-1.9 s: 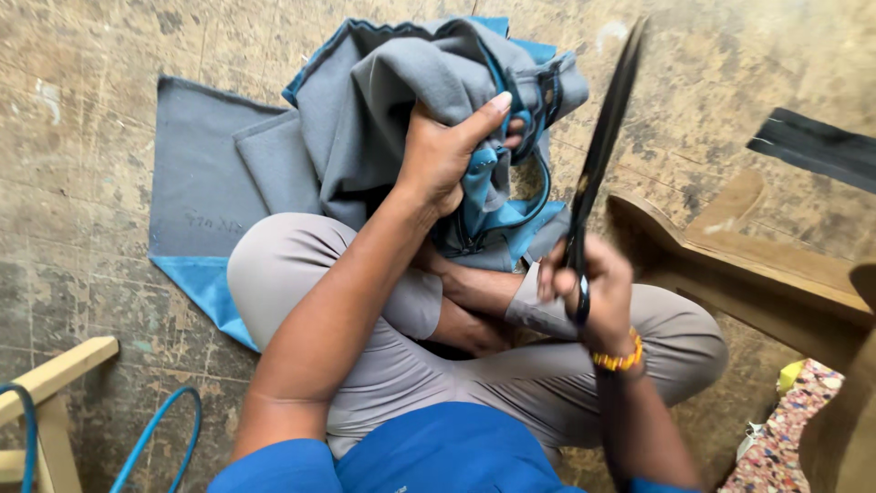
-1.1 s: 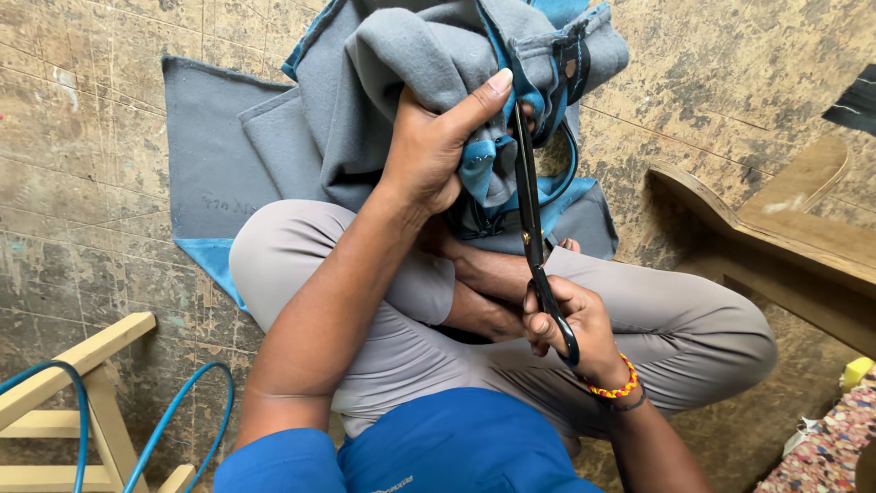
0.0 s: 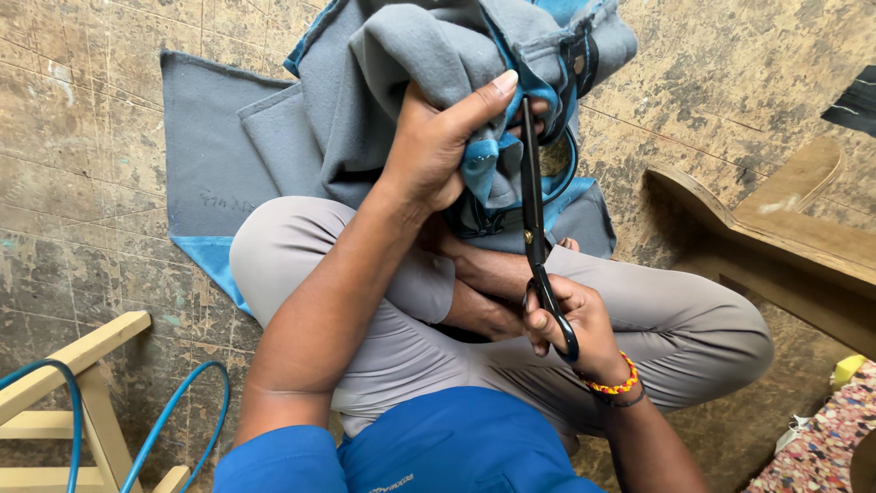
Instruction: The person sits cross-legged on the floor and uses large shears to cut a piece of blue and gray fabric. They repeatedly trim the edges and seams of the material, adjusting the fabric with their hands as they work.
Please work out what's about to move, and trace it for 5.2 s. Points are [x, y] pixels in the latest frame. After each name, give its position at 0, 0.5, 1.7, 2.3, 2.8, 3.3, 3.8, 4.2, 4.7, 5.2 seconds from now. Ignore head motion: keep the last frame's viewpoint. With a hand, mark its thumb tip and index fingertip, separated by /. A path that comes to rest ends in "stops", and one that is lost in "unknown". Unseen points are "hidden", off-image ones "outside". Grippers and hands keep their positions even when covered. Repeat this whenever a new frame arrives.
large black shears: [535, 236] [540, 237] [542, 234] [544, 233] [547, 232] [627, 145] [515, 147] [524, 142] [601, 149] [490, 249]
blue and gray fabric: [424, 107] [427, 106] [427, 105] [428, 105] [429, 106] [439, 132] [426, 176] [432, 183] [432, 143] [412, 134]
left hand: [509, 82]/[522, 76] [511, 95]/[527, 83] [506, 105]/[532, 88] [506, 109]/[532, 90] [508, 115]/[512, 84] [491, 205]/[486, 143] [454, 240]/[455, 219] [476, 241]/[462, 214] [473, 144]/[460, 125] [476, 123]/[459, 104]
right hand: [532, 315]/[531, 313] [538, 318]/[536, 311] [538, 316]/[542, 316] [539, 315]/[546, 316] [539, 313]/[555, 319] [542, 243]/[575, 230] [486, 241]/[507, 230] [487, 236]/[503, 227] [524, 235]/[541, 233] [484, 324]/[484, 325]

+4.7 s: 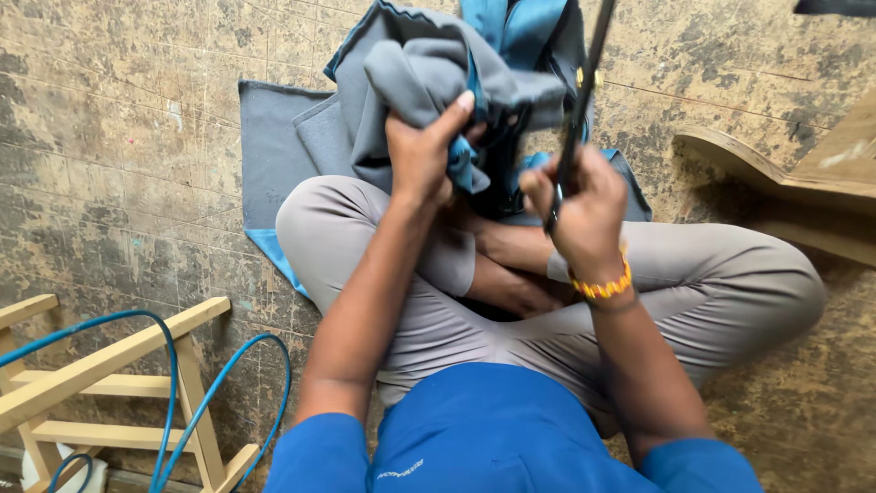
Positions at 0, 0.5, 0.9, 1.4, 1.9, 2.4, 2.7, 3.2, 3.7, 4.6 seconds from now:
large black shears: [586, 85] [502, 208] [505, 204] [503, 206] [502, 209] [505, 208] [507, 208] [509, 208] [518, 208] [527, 44]
blue and gray fabric: [431, 103] [415, 99] [413, 98] [412, 100] [412, 99] [412, 100] [412, 102] [410, 102] [411, 102] [403, 105]
left hand: [466, 98]/[456, 86] [467, 79]/[454, 67] [474, 82]/[461, 69] [475, 82]/[464, 67] [472, 81]/[469, 63] [474, 85]/[466, 62] [477, 87]/[466, 65] [472, 83]/[466, 63] [474, 87]/[465, 65] [473, 114]/[455, 87]
right hand: [524, 179]/[541, 178] [499, 278]/[503, 285] [498, 272]/[502, 282] [495, 274]/[498, 286] [503, 278]/[501, 289] [491, 276]/[499, 285] [490, 275]/[502, 285] [498, 277]/[507, 286] [511, 277]/[520, 289] [490, 117]/[515, 108]

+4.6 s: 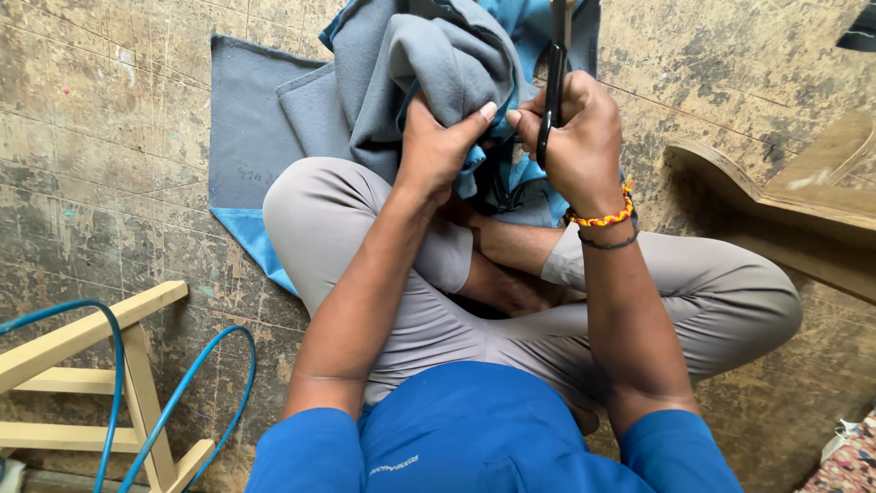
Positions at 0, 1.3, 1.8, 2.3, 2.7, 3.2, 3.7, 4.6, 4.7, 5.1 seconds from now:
large black shears: [560, 41] [513, 227] [515, 212] [523, 212] [521, 213] [525, 210] [526, 212] [628, 54] [585, 48] [572, 34]
blue and gray fabric: [418, 89] [417, 107] [411, 111] [408, 113] [406, 111] [407, 110] [410, 107] [412, 100] [412, 92] [419, 90]
left hand: [492, 107]/[471, 76] [494, 84]/[481, 72] [499, 88]/[486, 82] [495, 83]/[484, 77] [489, 83]/[483, 80] [493, 85]/[485, 83] [496, 88]/[488, 81] [500, 109]/[492, 90] [499, 113]/[490, 91] [491, 115]/[475, 90]
right hand: [511, 113]/[538, 106] [497, 298]/[503, 298] [499, 283]/[505, 289] [504, 281]/[513, 286] [509, 285]/[514, 292] [508, 281]/[518, 287] [507, 282]/[518, 288] [541, 150]/[568, 136] [529, 104]/[556, 92] [527, 104]/[544, 99]

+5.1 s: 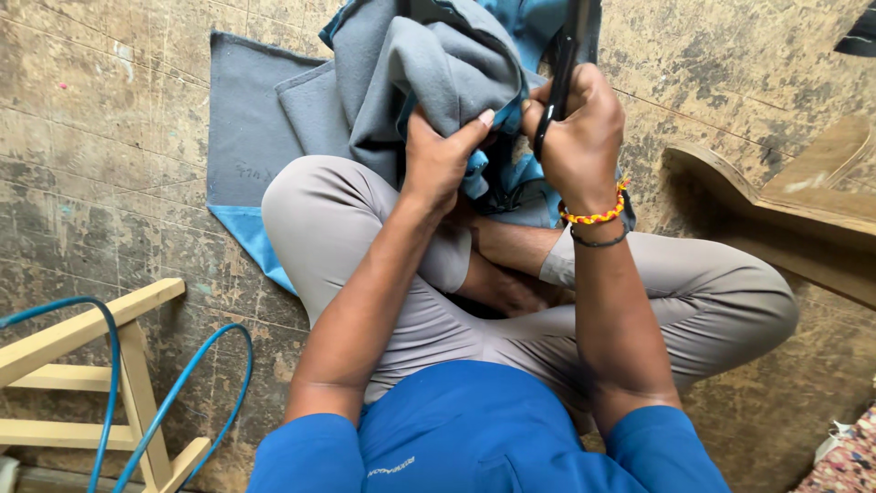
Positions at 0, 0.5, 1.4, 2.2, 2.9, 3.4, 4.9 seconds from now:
large black shears: [571, 34] [567, 25] [520, 227] [514, 227] stops
blue and gray fabric: [418, 89] [442, 99] [423, 101] stops
left hand: [489, 115]/[474, 89] [494, 120]/[479, 90] [490, 89]/[497, 85] [492, 96]/[503, 99] [494, 96]/[503, 99] [486, 93]/[497, 92] [478, 91]/[495, 88]
right hand: [525, 104]/[542, 99] [515, 117]/[536, 110] [509, 299]/[508, 298] [501, 293]/[504, 300] [502, 292]/[505, 300] stops

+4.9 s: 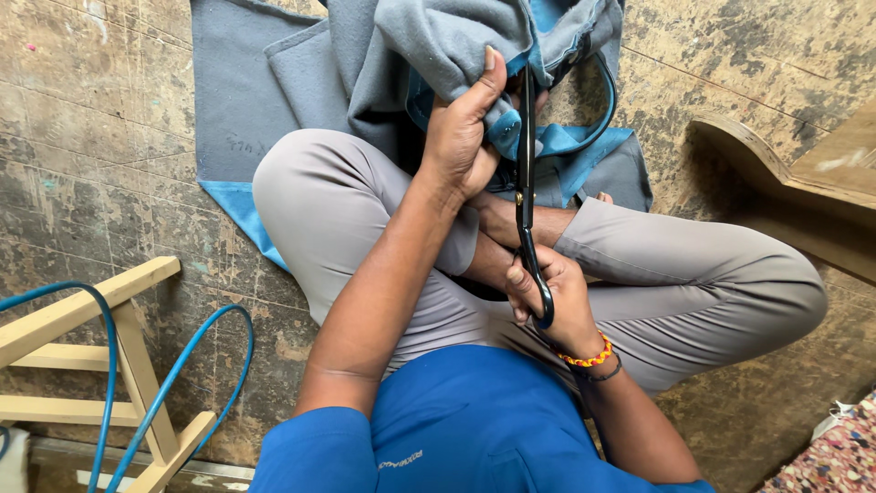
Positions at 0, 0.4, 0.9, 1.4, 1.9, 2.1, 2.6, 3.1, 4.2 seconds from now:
large black shears: [524, 199] [527, 199] [523, 206] [521, 203] [521, 209] [597, 153] [565, 36] [590, 84] [606, 174]
blue and gray fabric: [431, 66] [433, 65] [424, 66] [431, 67] [429, 66] [433, 70] [434, 84] [437, 143] [478, 148]
left hand: [492, 54]/[511, 50] [486, 59]/[530, 68] [469, 62]/[528, 70] [467, 63]/[518, 73] [464, 59]/[520, 63] [468, 73]/[516, 73] [464, 143]/[458, 121] [376, 213]/[376, 178] [453, 168]/[477, 115]
right hand: [512, 269]/[515, 281] [517, 271]/[519, 284] [516, 280]/[516, 290] [514, 278]/[515, 288] [511, 283]/[515, 289] [532, 241]/[550, 236] [515, 139]/[532, 134] [553, 189]/[566, 179] [568, 244]/[577, 239]

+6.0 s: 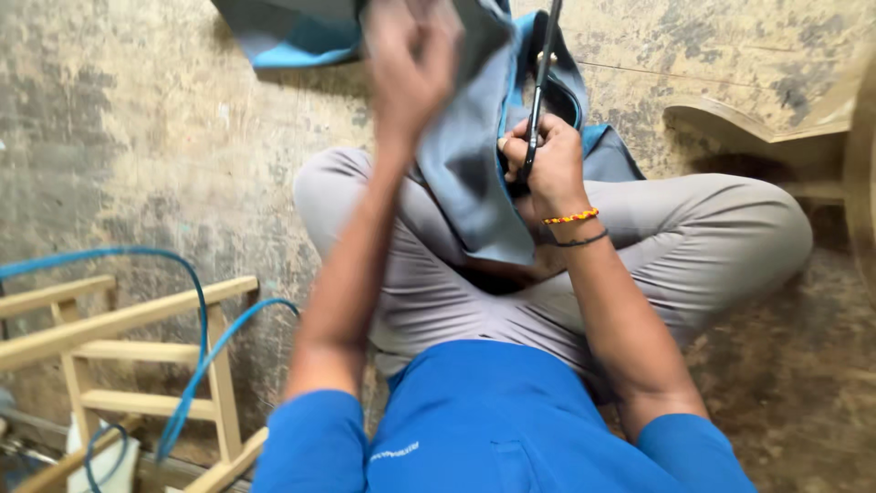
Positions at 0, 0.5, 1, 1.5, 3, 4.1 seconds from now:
large black shears: [545, 58] [514, 55] [537, 60] [601, 129] [530, 228] [588, 81]
blue and gray fabric: [472, 116] [461, 92] [462, 78] [475, 92] [480, 105] [474, 91]
left hand: [468, 10]/[433, 6] [497, 160]/[468, 111] [478, 93]/[479, 92] [510, 99]/[513, 97] [524, 123]/[521, 111] [479, 95]/[479, 85]
right hand: [497, 134]/[511, 128] [481, 128]/[495, 121] [520, 117]/[531, 107] [555, 198]/[566, 204] [510, 282]/[515, 297] [545, 125]/[566, 118]

